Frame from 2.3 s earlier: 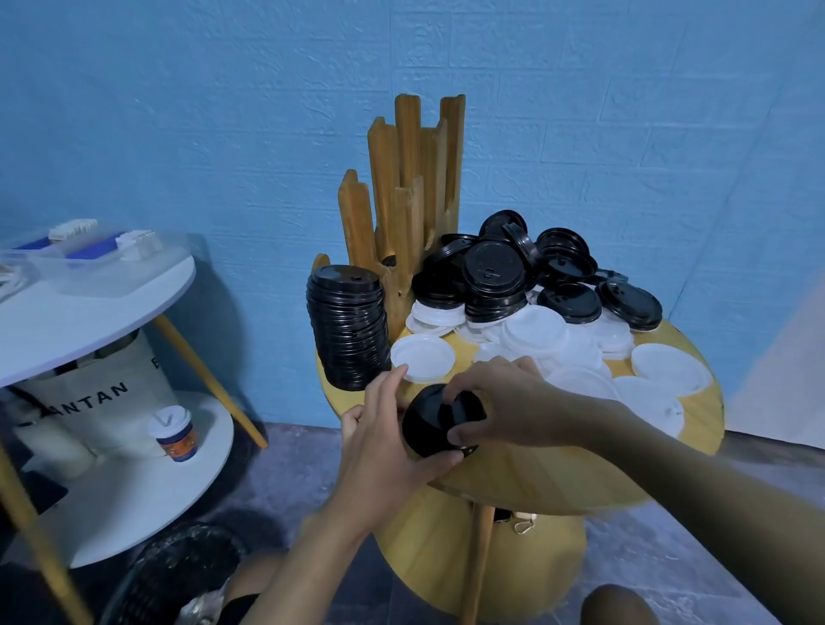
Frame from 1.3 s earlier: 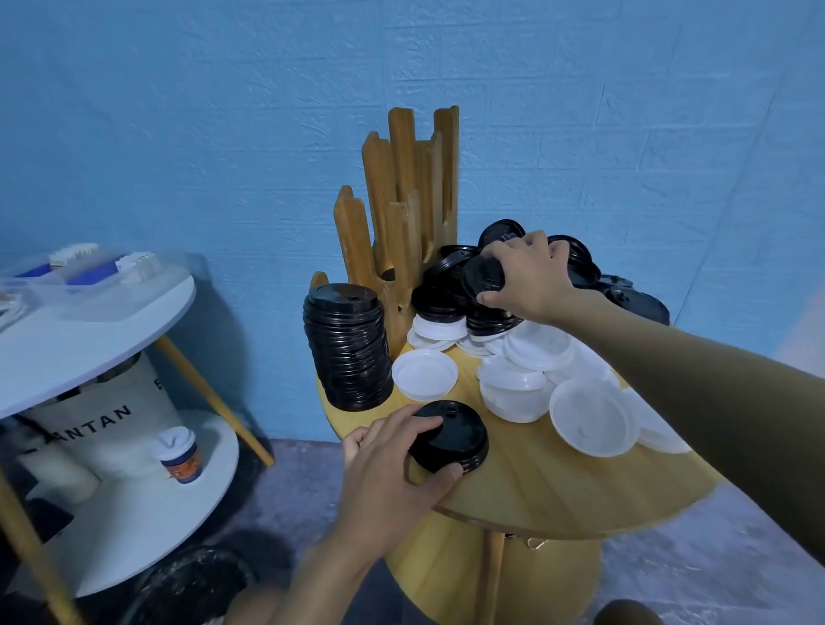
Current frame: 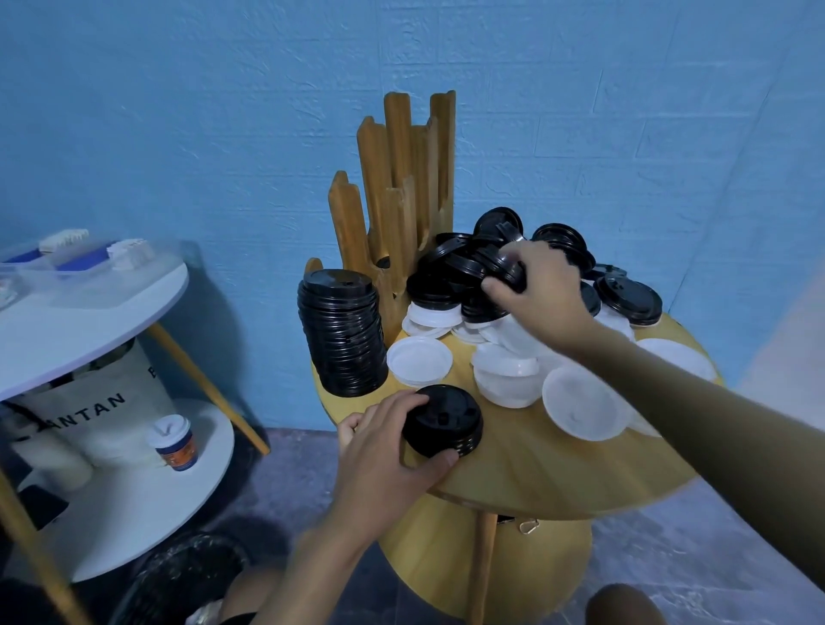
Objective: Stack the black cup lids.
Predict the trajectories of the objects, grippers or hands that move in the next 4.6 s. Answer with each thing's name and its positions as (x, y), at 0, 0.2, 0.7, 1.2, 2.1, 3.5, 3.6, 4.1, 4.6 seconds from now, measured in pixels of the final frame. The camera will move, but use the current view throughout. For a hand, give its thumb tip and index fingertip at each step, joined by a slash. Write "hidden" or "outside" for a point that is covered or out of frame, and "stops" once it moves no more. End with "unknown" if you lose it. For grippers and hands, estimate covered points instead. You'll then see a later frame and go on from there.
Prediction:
black cup lid: (512, 235) (515, 237) (510, 240) (485, 286) (442, 409) hidden hidden hidden hidden
black cup lid: (499, 267) (496, 264) (496, 264) (499, 264) (505, 264) (439, 402) (438, 406) (439, 412) (440, 414)
left hand: (458, 450)/(433, 395) (458, 451)/(433, 395) (456, 449)/(433, 394) (454, 444)/(425, 389) (457, 447)/(431, 389) (453, 445)/(398, 369) (455, 445)/(398, 368) (443, 450)/(423, 379) (450, 452)/(425, 387)
right hand: (483, 278)/(497, 255) (499, 246)/(528, 225) (498, 250)/(518, 253) (478, 303)/(489, 286) (493, 281)/(516, 261) (428, 444)/(442, 397) (422, 444)/(433, 401) (428, 430)/(426, 392) (435, 430)/(437, 395)

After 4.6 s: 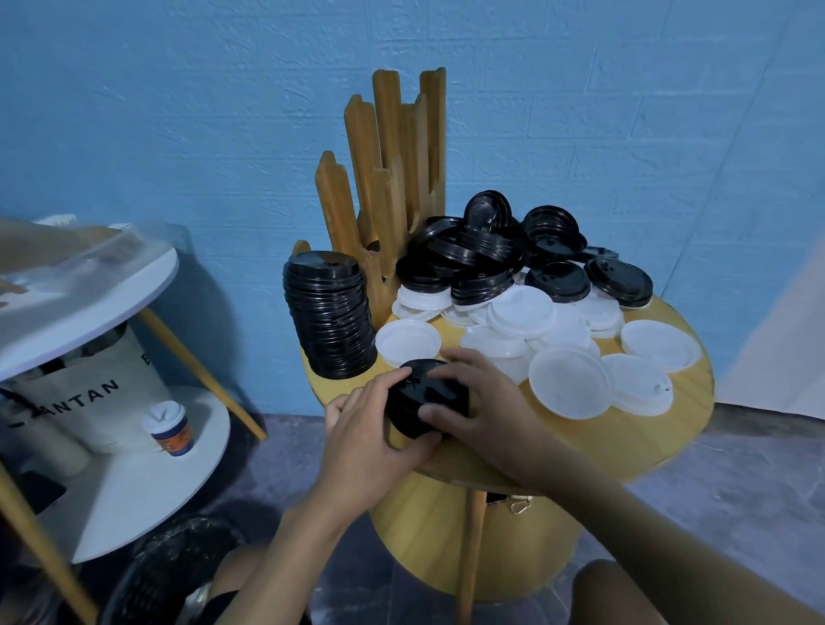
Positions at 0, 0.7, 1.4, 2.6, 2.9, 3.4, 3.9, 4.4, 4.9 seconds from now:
black cup lid: (557, 281) (556, 269) (500, 291) (445, 382) (445, 382) (445, 382) (445, 382) hidden hidden
black cup lid: hidden hidden hidden hidden hidden (607, 269) (486, 331) (443, 385) (448, 381)
black cup lid: (620, 280) (620, 280) (620, 280) (620, 280) (620, 280) (620, 280) (620, 280) (620, 280) (641, 290)
left hand: (436, 431)/(412, 367) (445, 430)/(416, 368) (444, 427)/(414, 365) (466, 436)/(432, 374) (456, 412)/(434, 375) (456, 410)/(433, 373) (454, 402)/(427, 375) (448, 413)/(430, 368) (461, 417)/(445, 379)
right hand: (421, 410)/(424, 375) (529, 279)/(556, 269) (497, 314)/(503, 298) (577, 287)/(580, 279) (581, 284)/(576, 281) (581, 271)/(575, 260) (510, 320)/(503, 308) (442, 384)/(441, 385) (612, 299)/(632, 289)

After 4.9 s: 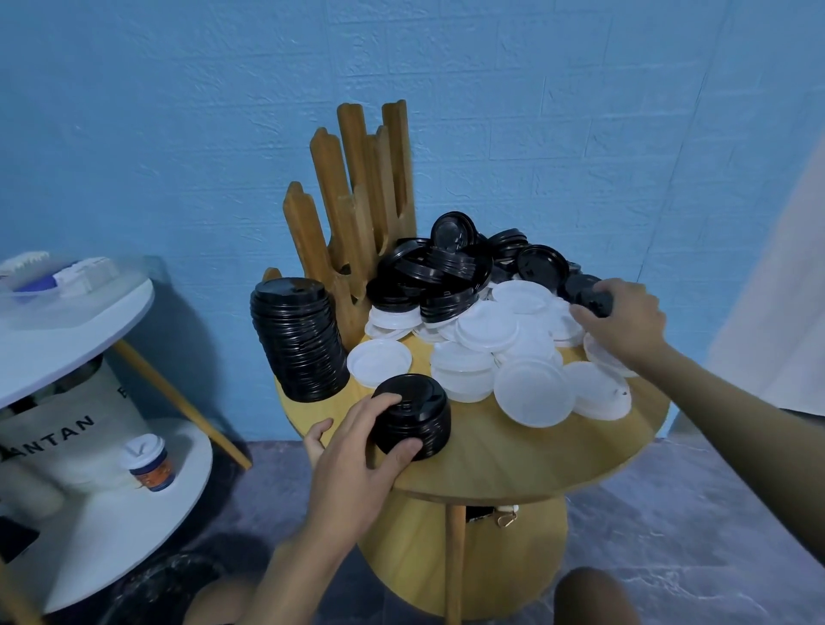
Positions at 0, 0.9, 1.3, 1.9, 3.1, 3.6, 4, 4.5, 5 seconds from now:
black cup lid: (594, 300) (509, 328) (413, 393) stops
black cup lid: hidden hidden hidden hidden (417, 272) (416, 270) (410, 262) (407, 342) (398, 352)
left hand: (425, 433)/(408, 396) (424, 430)/(410, 389) (423, 431)/(370, 370) (424, 435)/(400, 380) stops
right hand: (570, 310)/(589, 299) (505, 342)/(507, 322) (414, 405)/(400, 379) (424, 321)/(426, 300) (414, 298)/(420, 270) (420, 293)/(424, 274) (418, 287)/(423, 272) (435, 331)/(445, 341) (413, 341)/(419, 312)

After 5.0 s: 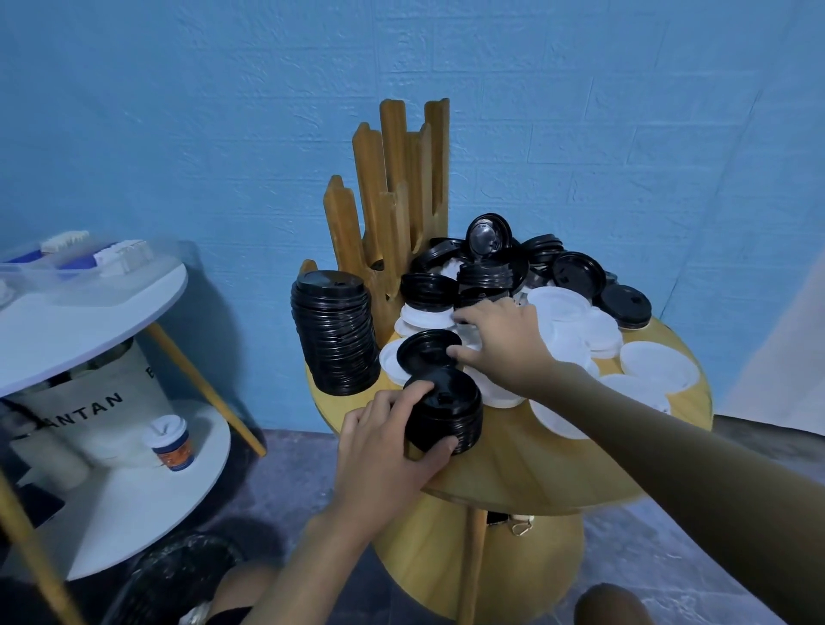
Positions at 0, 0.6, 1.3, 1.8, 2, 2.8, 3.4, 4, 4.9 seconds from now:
black cup lid: (431, 352) (430, 339) (464, 360) (442, 385) (441, 389) (440, 385) (440, 385) hidden hidden
black cup lid: (485, 271) (485, 271) (485, 271) (485, 271) (485, 271) (482, 270) (492, 258) (442, 380) (440, 380)
left hand: (452, 433)/(429, 378) (449, 433)/(426, 377) (452, 432)/(413, 376) (450, 436)/(402, 372) (452, 435)/(407, 361) (453, 434)/(427, 376) (452, 429)/(424, 374) (453, 434)/(406, 361) (452, 432)/(424, 375)
right hand: (446, 342)/(453, 312) (449, 348)/(443, 349) (466, 342)/(470, 324) (440, 396)/(444, 369) (439, 402)/(435, 376) (471, 278)/(488, 267) (479, 275)/(500, 257) (446, 408)/(439, 377) (467, 280)/(487, 280)

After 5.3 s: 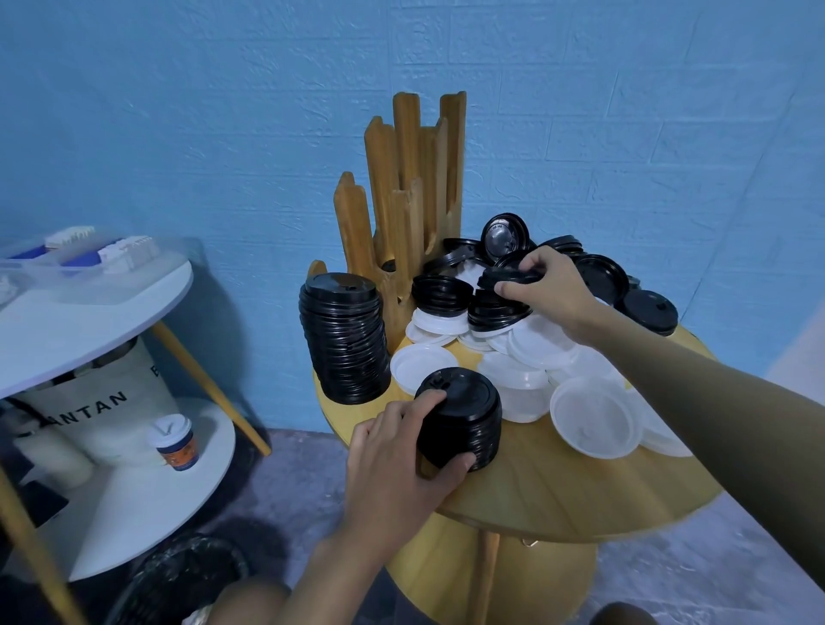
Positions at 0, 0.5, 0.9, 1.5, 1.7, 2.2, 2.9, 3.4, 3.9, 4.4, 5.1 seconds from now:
black cup lid: (511, 274) (480, 368) (460, 396) (457, 392) (457, 392) (457, 392) hidden hidden hidden hidden hidden
black cup lid: hidden (505, 300) (505, 300) (500, 299) (500, 296) (492, 330) (458, 391) (458, 391) (458, 391) hidden hidden
black cup lid: hidden hidden hidden hidden hidden hidden (504, 306) (498, 300) (515, 292) (459, 390) (460, 390)
left hand: (471, 448)/(440, 387) (471, 450)/(417, 369) (471, 452)/(437, 376) (473, 453)/(444, 388) (471, 452)/(440, 385) (470, 451)/(440, 382) (471, 451)/(441, 383) (475, 455)/(443, 385) (470, 447)/(440, 383) (472, 450)/(408, 367) (475, 452)/(439, 380)
right hand: (495, 289)/(522, 275) (476, 395)/(475, 360) (453, 425)/(445, 389) (484, 295)/(507, 284) (484, 294)/(518, 292) (484, 350)/(502, 326) (458, 386)/(451, 358) (475, 304)/(500, 286) (500, 291)/(517, 282) (455, 409)/(446, 380) (477, 312)/(497, 291)

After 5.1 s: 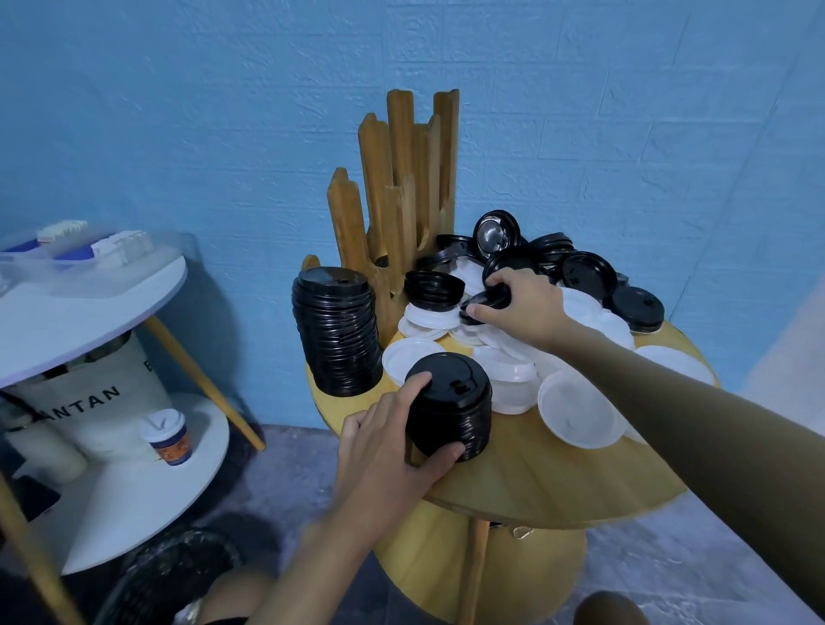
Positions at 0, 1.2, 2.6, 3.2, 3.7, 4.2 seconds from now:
black cup lid: (487, 302) (446, 377) (431, 377) hidden hidden hidden
black cup lid: hidden hidden (446, 261) (453, 345) (435, 370) (435, 374)
left hand: (462, 440)/(428, 371) (464, 441)/(423, 361) (455, 430)/(412, 370) (455, 429)/(409, 359) (455, 428)/(391, 351) (456, 429)/(414, 364)
right hand: (467, 306)/(487, 285) (448, 402)/(436, 376) (450, 283)/(441, 261) (473, 340)/(455, 329) (437, 400)/(428, 368) (460, 306)/(458, 297)

